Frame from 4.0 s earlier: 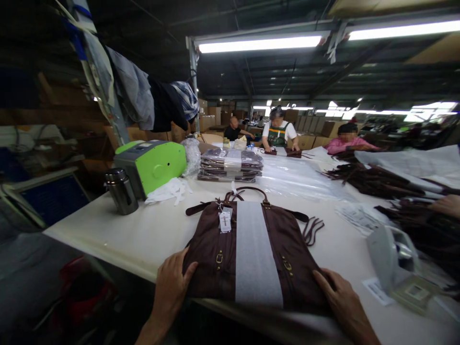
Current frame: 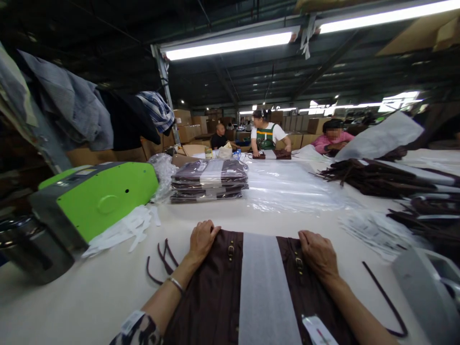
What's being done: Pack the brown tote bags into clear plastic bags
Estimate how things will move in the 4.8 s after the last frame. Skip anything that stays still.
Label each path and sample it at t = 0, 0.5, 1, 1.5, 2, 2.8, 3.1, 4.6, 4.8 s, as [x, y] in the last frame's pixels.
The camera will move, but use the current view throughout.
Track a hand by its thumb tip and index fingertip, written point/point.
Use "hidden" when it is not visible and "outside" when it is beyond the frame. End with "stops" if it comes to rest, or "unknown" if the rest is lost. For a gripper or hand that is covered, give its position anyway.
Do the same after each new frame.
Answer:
brown tote bag with white paper band: [264, 299] [264, 301] [265, 305] [268, 332] stops
clear plastic bag: hidden hidden hidden hidden hidden [284, 186] [284, 184] [188, 231] [174, 262]
left hand: [217, 226]/[213, 231] [214, 225]/[211, 231] [213, 224]/[212, 226] [227, 239]/[226, 231] [226, 238]/[226, 229] [266, 198]/[266, 194] [267, 198]/[264, 195] [145, 208]/[140, 212] [139, 237]/[153, 244]
right hand: [301, 235]/[300, 237] [306, 235]/[305, 239] [316, 234]/[314, 239] [317, 235]/[318, 231] [294, 221]/[297, 213] [294, 225]/[297, 218] [293, 225]/[296, 219] [297, 223]/[306, 209] [298, 224]/[303, 209]

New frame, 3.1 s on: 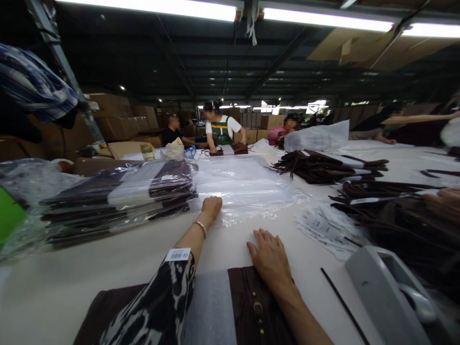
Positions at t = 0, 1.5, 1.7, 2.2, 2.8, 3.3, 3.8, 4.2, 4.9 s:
clear plastic bag: [241, 187] [52, 329] outside outside hidden outside outside outside [263, 335]
left hand: [223, 207]/[219, 203] outside outside unknown
right hand: [252, 243]/[256, 232] [256, 240]/[265, 219] [258, 242]/[261, 221] [202, 326]/[174, 303] [164, 343]/[171, 344] unknown

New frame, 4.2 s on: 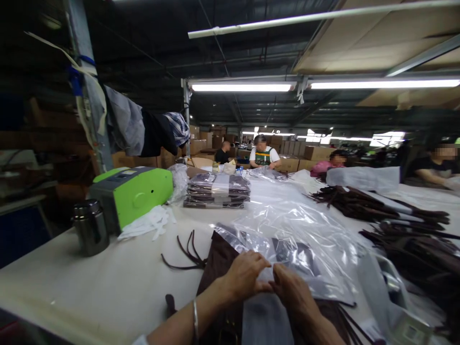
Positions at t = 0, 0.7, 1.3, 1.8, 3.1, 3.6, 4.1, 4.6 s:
clear plastic bag: [291, 244] [290, 242] [285, 247] [274, 243] [263, 250] [276, 202] [263, 196] [258, 216]
left hand: [273, 289]/[271, 269] [277, 267]/[283, 265] [274, 265]/[279, 259] [213, 225]/[212, 226] [209, 232]/[206, 232] [221, 173]/[223, 174] [222, 196]/[220, 199] [220, 223]/[216, 231]
right hand: [275, 281]/[276, 283] [292, 278]/[284, 274] [312, 271]/[307, 273] [359, 293]/[355, 296] [360, 309]/[362, 312] [348, 199]/[342, 208] [310, 220]/[313, 227] [296, 239]/[302, 246]

